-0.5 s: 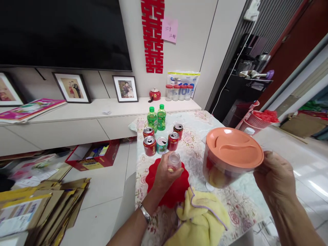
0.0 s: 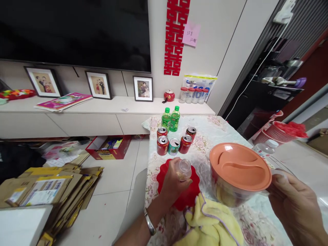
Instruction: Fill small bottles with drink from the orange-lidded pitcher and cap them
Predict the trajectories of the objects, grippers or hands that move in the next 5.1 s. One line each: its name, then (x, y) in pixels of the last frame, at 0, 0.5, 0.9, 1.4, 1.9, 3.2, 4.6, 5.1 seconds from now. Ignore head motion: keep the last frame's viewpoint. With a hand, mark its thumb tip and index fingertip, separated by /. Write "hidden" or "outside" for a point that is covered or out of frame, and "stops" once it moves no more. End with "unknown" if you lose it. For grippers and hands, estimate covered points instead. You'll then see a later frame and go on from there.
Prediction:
clear pitcher with orange lid: hidden hidden (224, 177) (219, 176) (214, 175) (213, 174) stops
left hand: (189, 180)/(181, 160) (183, 184)/(178, 166) stops

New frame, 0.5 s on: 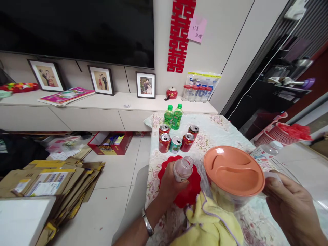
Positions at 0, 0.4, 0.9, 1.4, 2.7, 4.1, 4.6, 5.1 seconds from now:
clear pitcher with orange lid: hidden (228, 177) (223, 176) (218, 175) (217, 173) stops

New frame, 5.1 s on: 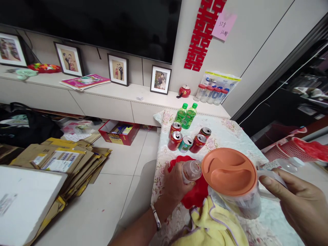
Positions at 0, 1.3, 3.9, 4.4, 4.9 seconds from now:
right hand: (255, 176)/(264, 186) (255, 176)/(266, 186) (255, 174)/(269, 189) (255, 176)/(258, 181) unknown

